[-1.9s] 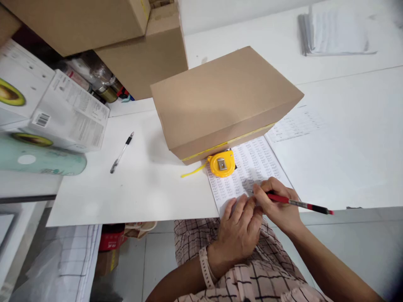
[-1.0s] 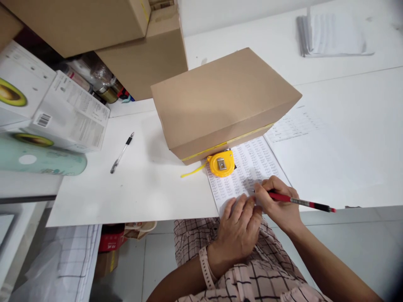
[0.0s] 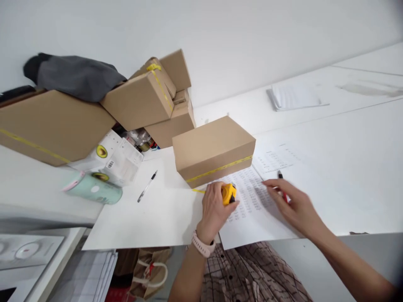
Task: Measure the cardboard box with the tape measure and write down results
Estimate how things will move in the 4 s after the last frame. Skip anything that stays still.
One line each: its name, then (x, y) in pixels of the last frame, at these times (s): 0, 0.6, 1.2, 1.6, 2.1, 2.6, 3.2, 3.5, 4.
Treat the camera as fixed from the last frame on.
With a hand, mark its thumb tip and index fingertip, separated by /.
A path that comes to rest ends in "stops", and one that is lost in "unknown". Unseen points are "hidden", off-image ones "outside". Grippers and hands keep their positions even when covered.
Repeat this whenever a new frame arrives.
yellow tape measure: (227, 194) (214, 200) (146, 160) (156, 160) (165, 157) (242, 224) (258, 202) (228, 211) (175, 182)
left hand: (236, 202)/(228, 187) (223, 216)/(214, 193) (152, 160)/(150, 160) (162, 154)/(160, 160) (169, 148)/(166, 155) (235, 230)/(236, 205) (240, 187)/(248, 183) (230, 211)/(225, 190) (169, 175)/(173, 167)
right hand: (267, 189)/(261, 185) (224, 196)/(221, 192) (239, 119)/(245, 119) unknown

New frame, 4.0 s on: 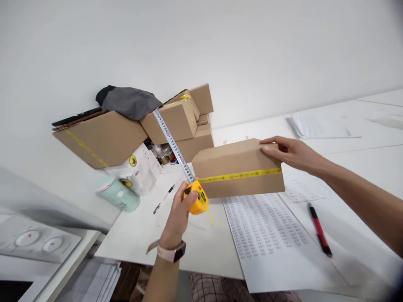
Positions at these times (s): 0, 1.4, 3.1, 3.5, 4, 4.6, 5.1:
yellow tape measure: (196, 198) (257, 216) outside outside (229, 167) (233, 161) (229, 158)
red and black pen: (319, 229) (319, 229) (319, 229) (319, 229) (316, 226) (349, 270) (329, 255)
cardboard box with yellow tape: (238, 169) (231, 154) (244, 170) stops
left hand: (198, 189)/(198, 182) (270, 214)/(257, 201) outside outside/(255, 287) (236, 176)/(234, 153) (243, 167)/(239, 151) (270, 232)/(277, 213)
right hand: (262, 149)/(260, 148) (230, 128)/(237, 139) unknown

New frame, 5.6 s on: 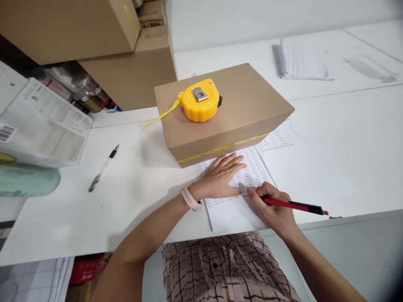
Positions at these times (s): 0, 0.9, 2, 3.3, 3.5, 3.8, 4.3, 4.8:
yellow tape measure: (200, 100) (200, 100) (200, 100) (200, 100) (200, 100) (200, 100) (209, 100) (293, 212)
red and black pen: (290, 204) (288, 204) (290, 203) (311, 200) (292, 178) (297, 178) stops
left hand: (238, 191)/(247, 168) (238, 191)/(246, 168) (238, 191)/(246, 168) (237, 192)/(246, 169) (237, 192)/(246, 169) (243, 165)/(252, 158) (221, 112)/(215, 85) (309, 229)/(289, 146)
right hand: (247, 189)/(259, 202) (247, 189)/(259, 202) (249, 189)/(261, 201) (281, 175)/(285, 177) (302, 169)/(287, 163) (309, 166)/(300, 153) (310, 167)/(297, 159) (370, 194)/(290, 188)

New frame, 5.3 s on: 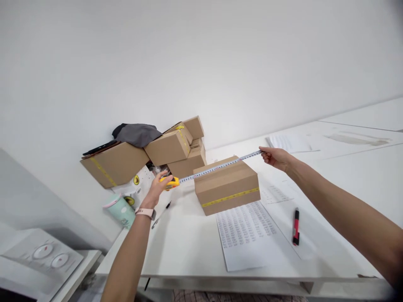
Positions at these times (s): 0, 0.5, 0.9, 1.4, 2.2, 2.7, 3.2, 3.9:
yellow tape measure: (170, 182) (180, 183) (183, 182) (240, 234) (227, 228) (192, 205) (229, 214) (256, 237)
cardboard box with yellow tape: (227, 185) (227, 185) (227, 185) (227, 185) (227, 185) (224, 181) (221, 171) (222, 173)
left hand: (175, 176)/(170, 173) (182, 176)/(181, 175) (185, 173)/(185, 174) (235, 224)/(244, 226) (223, 225)/(224, 216) (191, 196)/(192, 193) (229, 205)/(226, 204) (261, 240)/(250, 226)
right hand: (253, 148)/(263, 152) (234, 163)/(237, 166) (234, 166)/(244, 171) (210, 157)/(218, 160) (222, 146)/(223, 153) (237, 161)/(238, 164) (227, 149)/(222, 149) (229, 153)/(217, 152)

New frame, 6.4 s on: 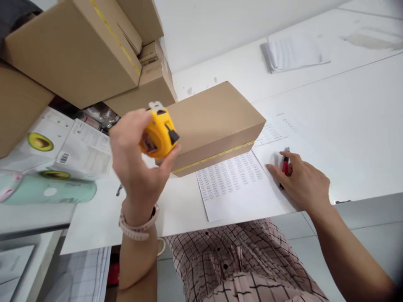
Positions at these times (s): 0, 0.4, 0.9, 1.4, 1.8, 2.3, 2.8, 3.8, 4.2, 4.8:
yellow tape measure: (159, 133) (183, 126) stops
red and black pen: (285, 167) (287, 172) (319, 199) (290, 188) stops
left hand: (175, 149)/(149, 119) (191, 134)/(185, 112) (244, 197)/(247, 167) stops
right hand: (270, 164)/(279, 156) (291, 168)/(281, 164) (290, 176)/(273, 174) (251, 180)/(263, 189) (250, 181)/(261, 190) (250, 181)/(261, 190) (250, 180)/(262, 190) (251, 179)/(264, 189) (252, 178)/(264, 188) (254, 177)/(267, 188)

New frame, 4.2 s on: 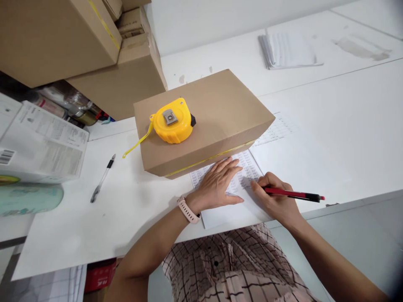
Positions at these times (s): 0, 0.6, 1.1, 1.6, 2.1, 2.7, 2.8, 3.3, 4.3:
yellow tape measure: (173, 122) (173, 122) (173, 122) (174, 122) (205, 184) (87, 150) (97, 142) (113, 135) (237, 202)
red and black pen: (289, 194) (290, 194) (276, 172) (285, 174) stops
left hand: (241, 201)/(244, 171) (241, 202)/(243, 171) (245, 206)/(246, 175) (188, 130)/(164, 99) (236, 223)/(191, 145) (61, 135)/(81, 139) (75, 130)/(91, 132) (89, 124)/(98, 123) (234, 227)/(237, 192)
right hand: (250, 181)/(262, 192) (252, 181)/(265, 192) (288, 163)/(271, 153) (298, 162)/(290, 152) (311, 179)/(251, 171) (243, 79)/(248, 85) (234, 85)/(236, 92) (230, 92)/(239, 107) (171, 87)/(194, 91)

